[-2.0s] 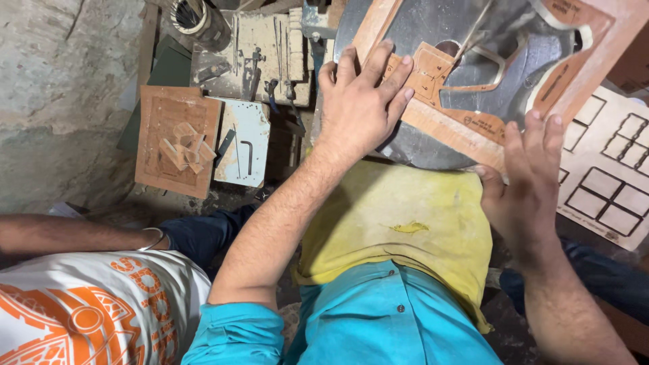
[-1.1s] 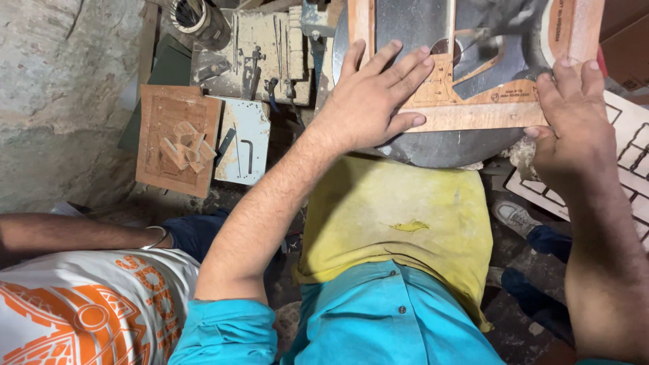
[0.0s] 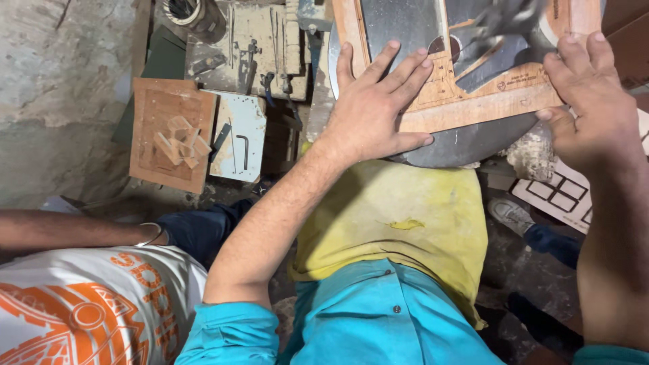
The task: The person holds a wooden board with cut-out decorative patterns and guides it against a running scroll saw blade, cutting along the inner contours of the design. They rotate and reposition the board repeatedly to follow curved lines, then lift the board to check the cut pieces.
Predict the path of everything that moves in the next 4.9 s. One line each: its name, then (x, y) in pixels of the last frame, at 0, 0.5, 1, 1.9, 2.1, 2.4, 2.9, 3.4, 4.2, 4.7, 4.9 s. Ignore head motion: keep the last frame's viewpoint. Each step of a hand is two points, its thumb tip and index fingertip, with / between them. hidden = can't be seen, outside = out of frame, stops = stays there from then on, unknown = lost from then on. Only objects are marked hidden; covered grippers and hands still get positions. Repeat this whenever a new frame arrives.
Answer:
wooden board with cut-out patterns: (459, 18) (460, 14) (460, 12) (456, 11) (453, 15) (446, 19) (429, 22) (413, 32) (407, 38) stops
left hand: (424, 142)/(426, 62) (425, 137)/(427, 59) (429, 131)/(430, 52) (442, 124)/(430, 47) (444, 134)/(429, 50) (418, 100)/(431, 52) (416, 107)/(428, 62) (433, 117)/(428, 69) (429, 90)/(431, 54) (429, 82)/(431, 50) (423, 84)/(430, 50)
right hand: (552, 108)/(555, 66) (552, 102)/(557, 63) (555, 97)/(561, 52) (444, 117)/(500, 74) (447, 112)/(502, 67) (451, 109)/(506, 57) (470, 105)/(500, 49) (484, 80)/(503, 28) (481, 66)/(495, 30) (488, 66)/(495, 30) (487, 64)/(487, 42)

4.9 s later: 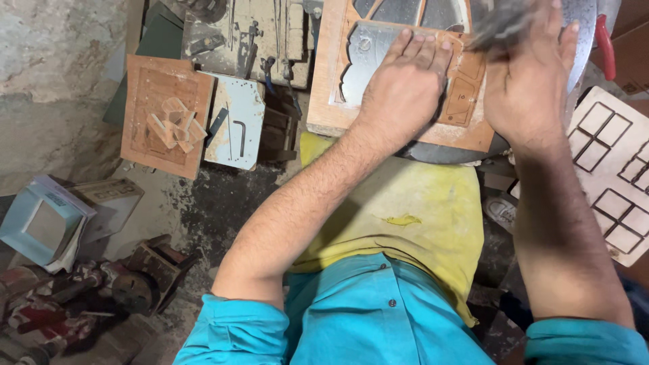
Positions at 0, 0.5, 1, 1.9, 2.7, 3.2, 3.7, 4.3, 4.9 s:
wooden board with cut-out patterns: (418, 24) (417, 25) (416, 24) (420, 16) (421, 11) (421, 10) (432, 5) (436, 13) (451, 50)
left hand: (431, 75)/(439, 40) (432, 75)/(439, 39) (430, 75)/(439, 40) (429, 69)/(441, 32) (429, 64)/(444, 24) (332, 65)/(323, 47) (308, 63)/(323, 48) (450, 54)/(449, 22) (254, 153)/(236, 153)
right hand: (497, 57)/(499, 34) (498, 57)/(508, 11) (495, 55)/(509, 13) (608, 21)/(595, 7) (444, 141)/(503, 81) (426, 141)/(485, 69) (471, 127)/(500, 73) (499, 109)/(514, 74) (512, 133)/(511, 128)

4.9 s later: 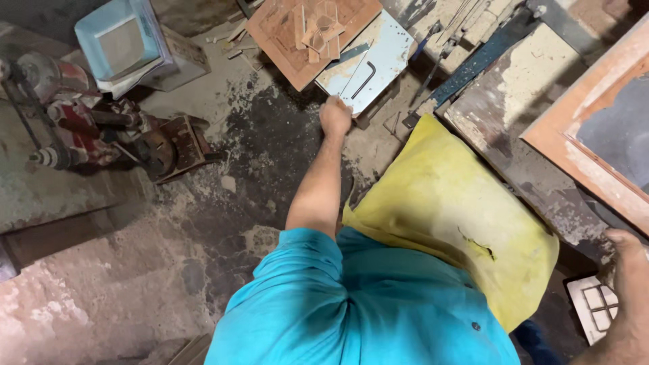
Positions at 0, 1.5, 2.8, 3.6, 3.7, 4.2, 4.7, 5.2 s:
wooden board with cut-out patterns: (613, 127) outside outside outside outside outside outside outside
left hand: (356, 102)/(341, 91) (617, 130)/outside outside outside outside outside outside outside
right hand: (615, 235)/(613, 230) outside (529, 252)/(610, 247) (547, 244)/(608, 239) (553, 246)/(614, 240) (596, 263)/(646, 246) (639, 269)/outside outside

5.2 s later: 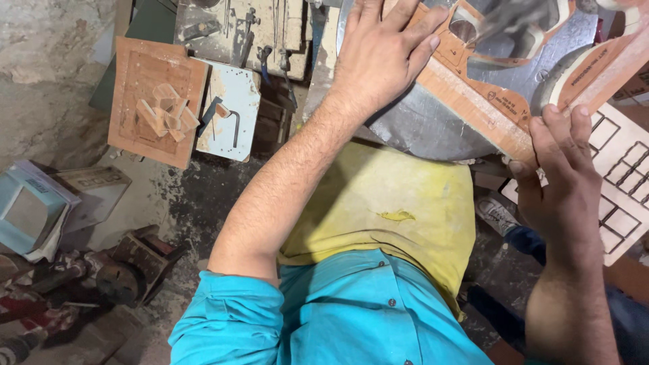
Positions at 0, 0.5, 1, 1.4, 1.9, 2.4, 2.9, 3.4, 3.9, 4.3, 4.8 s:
wooden board with cut-out patterns: (519, 22) (518, 23) (523, 16) (521, 16) (515, 17) (511, 20) (501, 21) (465, 16) (435, 13) (416, 9) (397, 25)
left hand: (434, 36)/(442, 5) (434, 38)/(441, 7) (432, 40)/(442, 6) (434, 35)/outside (437, 27)/outside (435, 31)/outside (418, 49)/(427, 8) (409, 75)/(415, 37) (412, 103)/(415, 65) (418, 118)/(420, 78) (383, 98)/(380, 52)
right hand: (515, 154)/(534, 122) (524, 152)/(536, 119) (531, 143)/(539, 113) (532, 140)/(543, 107) (529, 139)/(534, 102) (435, 140)/(485, 96) (458, 131)/(501, 87) (475, 108)/(516, 68) (466, 77)/(520, 29) (481, 65)/(519, 27) (491, 55)/(497, 40)

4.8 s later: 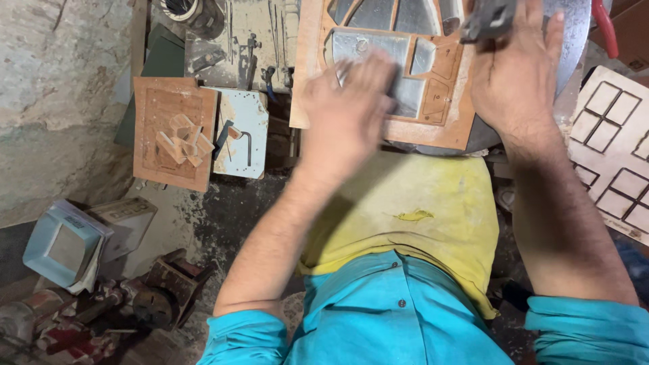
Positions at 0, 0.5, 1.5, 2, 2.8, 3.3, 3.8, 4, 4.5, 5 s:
wooden board with cut-out patterns: (390, 30) (391, 30) (394, 25) (394, 20) (395, 13) (395, 10) (394, 10) (396, 11) (385, 22) (397, 44)
left hand: (384, 102)/(376, 59) (305, 84)/(317, 86) (307, 80)/(320, 86) (307, 77)/(320, 84) (308, 71)/(318, 77) (309, 67)/(319, 69) (310, 58)/(320, 68) (310, 60)/(315, 68) (307, 87)/(283, 66) (436, 24)/(449, 10)
right hand: (488, 46)/(492, 30) (493, 52)/(487, 30) (498, 41)/(493, 19) (495, 35)/(491, 30) (502, 32)/(490, 16) (498, 25)/(494, 8) (503, 20)/outside (494, 31)/(492, 5) (481, 66)/(478, 30) (482, 61)/(480, 37)

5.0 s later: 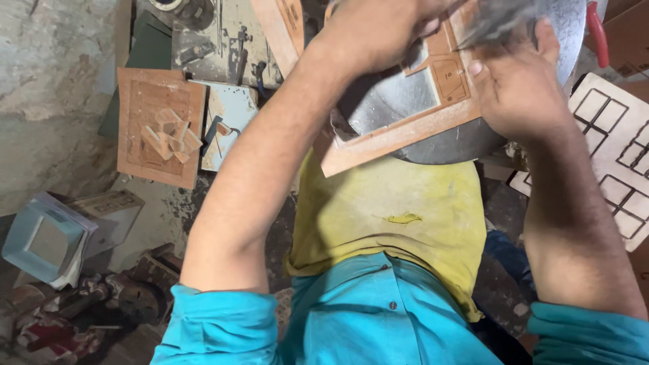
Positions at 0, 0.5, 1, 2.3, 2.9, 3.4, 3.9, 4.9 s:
wooden board with cut-out patterns: (390, 46) (379, 61) (388, 83) (413, 98) (416, 93) (420, 89) (428, 94) (447, 94)
left hand: (431, 28)/(444, 13) (431, 29)/(444, 2) (421, 41)/outside (424, 53)/(441, 11) (426, 44)/(446, 2) (431, 42)/(457, 13) (429, 51)/(458, 14) (427, 56)/(446, 9)
right hand: (475, 67)/(474, 42) (485, 56)/(479, 38) (481, 71)/(489, 51) (512, 55)/(503, 56) (514, 45)/(502, 44) (523, 41)/(518, 44) (526, 30)/(515, 27) (514, 29)/(520, 17)

